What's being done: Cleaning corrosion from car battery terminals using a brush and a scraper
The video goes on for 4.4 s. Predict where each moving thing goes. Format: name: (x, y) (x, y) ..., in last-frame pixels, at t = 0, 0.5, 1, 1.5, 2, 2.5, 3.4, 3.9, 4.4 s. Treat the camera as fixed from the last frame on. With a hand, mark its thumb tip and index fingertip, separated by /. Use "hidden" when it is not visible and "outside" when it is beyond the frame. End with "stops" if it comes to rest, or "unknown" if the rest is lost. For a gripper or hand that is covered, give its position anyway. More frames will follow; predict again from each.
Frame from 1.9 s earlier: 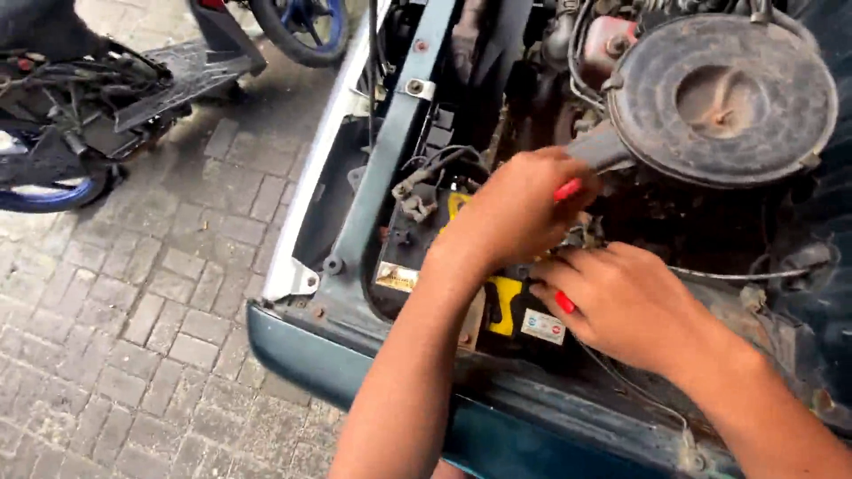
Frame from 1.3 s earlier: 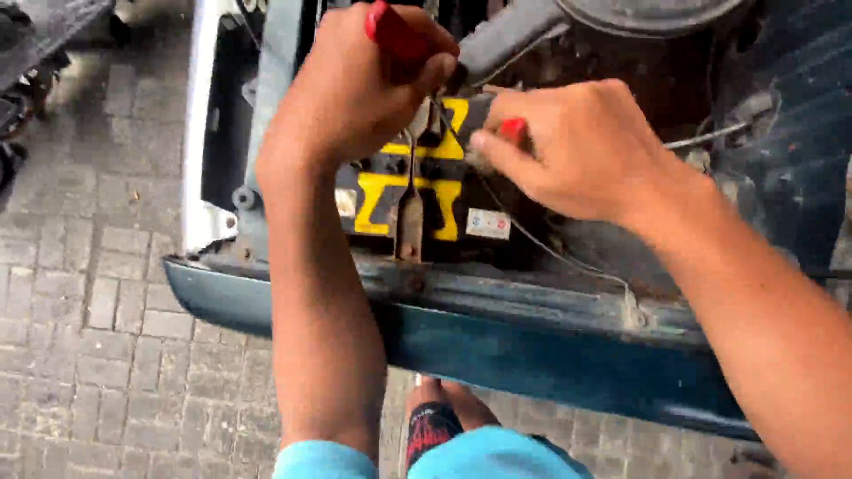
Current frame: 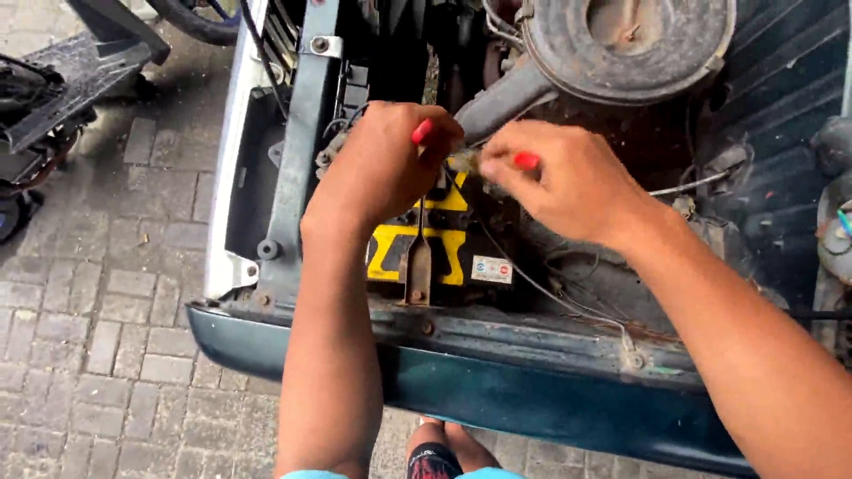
wooden paintbrush with red tip and pale bristles: (495, 162) (494, 198) (537, 175) (489, 149) (455, 198) (469, 234) (468, 189) (466, 194) (508, 99)
red-handled brush with black head: (431, 141) (450, 146) (441, 148) (397, 127) (401, 123) (404, 126) (389, 116) (394, 116) (393, 110)
left hand: (437, 143)/(459, 146) (467, 155)/(477, 148) (453, 159)/(462, 153) (421, 130)/(428, 121) (423, 132)/(428, 109) (421, 138)/(428, 114) (420, 109)/(428, 94) (420, 114)/(427, 94) (419, 107)/(424, 89)
right hand: (488, 170)/(481, 166) (493, 202)/(498, 219) (523, 171)/(548, 202) (495, 132)/(488, 157) (454, 197)/(450, 219) (459, 213)/(466, 257) (470, 185)/(464, 193) (459, 199)/(469, 210) (527, 100)/(512, 90)

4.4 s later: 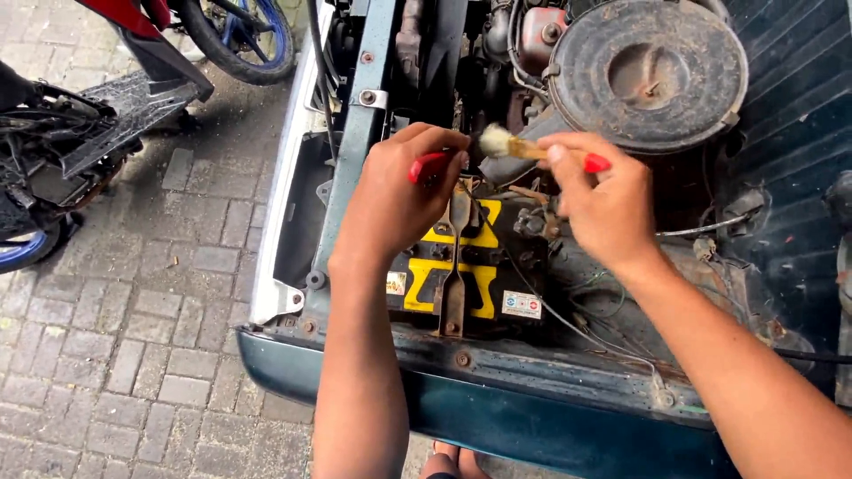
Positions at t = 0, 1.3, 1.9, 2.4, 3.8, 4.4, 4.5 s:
wooden paintbrush with red tip and pale bristles: (541, 152) (526, 172) (523, 196) (538, 203) (525, 181) (523, 181) (529, 175)
right hand: (558, 153)/(544, 144) (526, 185)/(513, 179) (539, 196)/(515, 187) (561, 185)/(539, 195) (535, 182)/(517, 180) (522, 188)/(513, 180) (526, 182)/(517, 175)

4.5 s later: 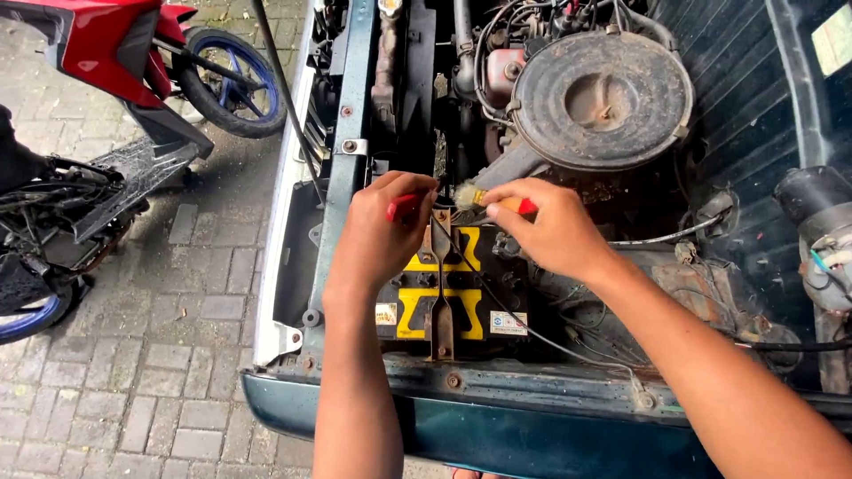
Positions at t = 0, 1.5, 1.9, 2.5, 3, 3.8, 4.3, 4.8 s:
wooden paintbrush with red tip and pale bristles: (495, 201) (491, 198) (481, 210) (473, 217) (474, 218) (516, 243) (511, 244) (558, 219)
red-handled brush with black head: (411, 204) (354, 230) (389, 229) (398, 242) (391, 244) (394, 241) (376, 260) (375, 251)
left hand: (434, 205)/(438, 183) (381, 233)/(385, 227) (400, 238)/(405, 232) (417, 253)/(424, 243) (394, 252)/(409, 250) (396, 256)/(407, 248) (385, 263)/(399, 256) (394, 252)/(401, 248)
right hand: (492, 208)/(485, 202) (488, 206)/(485, 200) (478, 219)/(475, 211) (469, 230)/(468, 218) (469, 232)/(464, 221) (510, 259)/(508, 249) (504, 262)/(501, 252) (547, 235)/(542, 219)

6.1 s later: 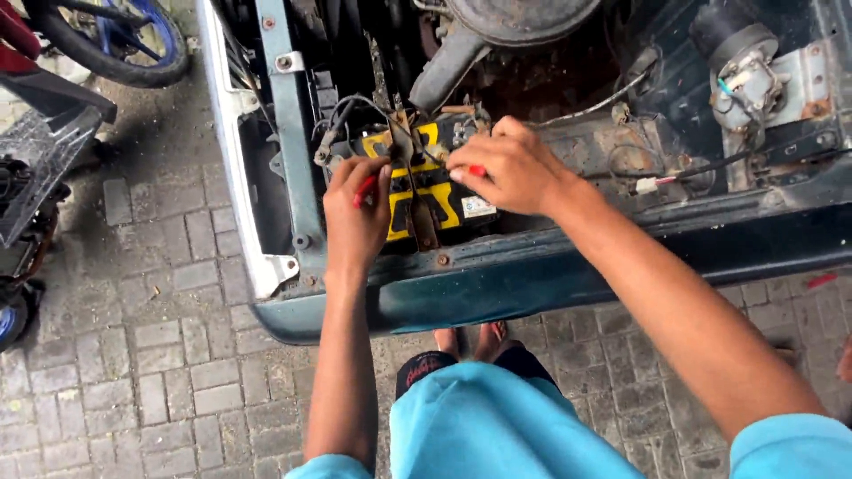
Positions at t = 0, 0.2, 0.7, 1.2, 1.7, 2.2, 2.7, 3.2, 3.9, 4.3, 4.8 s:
wooden paintbrush with red tip and pale bristles: (454, 162) (480, 150) (462, 108) (460, 118) (459, 120) (452, 120) (449, 122) (451, 120) (456, 105) stops
red-handled brush with black head: (370, 184) (373, 181) (340, 173) (346, 172) (341, 173) (343, 155) (358, 158) (358, 163) (358, 170) (350, 163) (345, 150)
left hand: (388, 170)/(389, 162) (387, 169)/(388, 161) (349, 156)/(360, 155) (356, 157)/(367, 163) (348, 157)/(365, 164) (358, 148)/(361, 148) (387, 159)/(370, 160) (379, 161)/(360, 163) (381, 162)/(368, 179) (355, 153)/(355, 157) (356, 139)/(360, 142)
right hand: (451, 173)/(449, 169) (471, 144)/(487, 154) (456, 110)/(458, 111) (448, 90)/(462, 113) (450, 99)/(472, 116) (438, 104)/(462, 119) (434, 109)/(458, 120) (436, 107)/(461, 122) (448, 80)/(461, 103) (461, 77)/(464, 94) (456, 81)/(455, 99)

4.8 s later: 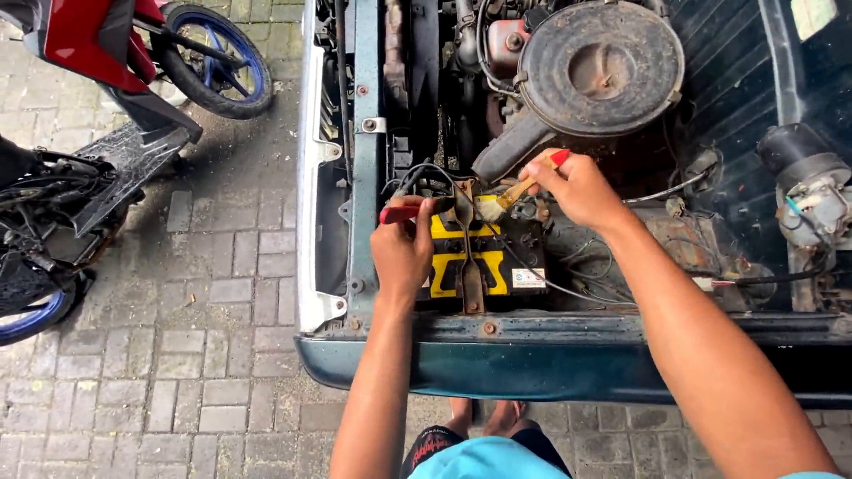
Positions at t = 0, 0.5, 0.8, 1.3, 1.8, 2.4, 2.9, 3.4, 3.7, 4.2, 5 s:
wooden paintbrush with red tip and pale bristles: (523, 185) (511, 210) (513, 212) (542, 150) (530, 160) (419, 192) (421, 220) (484, 190) (500, 184) (490, 196) (486, 201)
red-handled brush with black head: (414, 212) (403, 206) (399, 205) (410, 210) (377, 207) (361, 213) (365, 220) (360, 220) (362, 224) (372, 224) (332, 225)
left hand: (426, 204)/(428, 207) (412, 196)/(424, 199) (396, 193)/(408, 198) (423, 198)/(430, 194) (382, 193)/(393, 190) (368, 196)/(379, 191) (378, 199)/(386, 191) (369, 202)/(376, 193) (367, 209)/(384, 204) (385, 204)/(395, 201) (330, 218)/(343, 204)
right hand: (526, 165)/(522, 180) (509, 186)/(508, 207) (508, 193)/(511, 210) (546, 138)/(543, 148) (533, 147)/(530, 160) (410, 191)/(425, 190) (411, 214)/(429, 220) (477, 210)/(476, 203) (492, 190)/(489, 185) (481, 198)/(483, 194) (473, 203)/(476, 201)

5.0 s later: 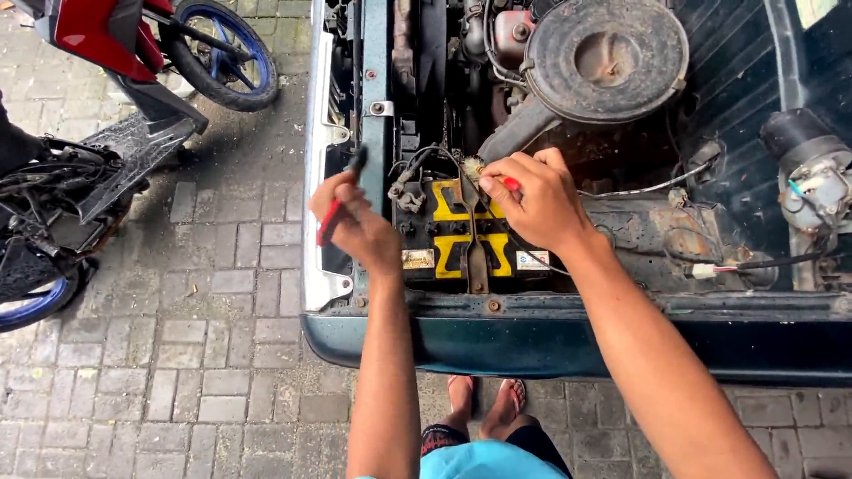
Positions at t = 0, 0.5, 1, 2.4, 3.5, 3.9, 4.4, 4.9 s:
wooden paintbrush with red tip and pale bristles: (493, 177) (498, 183) (496, 185) (505, 166) (510, 183) (513, 180) (509, 170) (532, 141)
red-handled brush with black head: (341, 197) (255, 210) (287, 243) (437, 146) (433, 147) (431, 150) (429, 140) (462, 116)
left hand: (340, 189)/(352, 177) (254, 199)/(269, 190) (282, 233)/(300, 222) (446, 139)/(452, 122) (435, 141)/(448, 156) (435, 141)/(446, 154) (445, 132)/(454, 126) (478, 119)/(476, 122)
right hand: (480, 178)/(483, 177) (490, 185)/(493, 182) (488, 187)/(490, 186) (506, 177)/(498, 171) (502, 178)/(518, 192) (506, 174)/(523, 191) (504, 166)/(504, 170) (529, 141)/(525, 140)

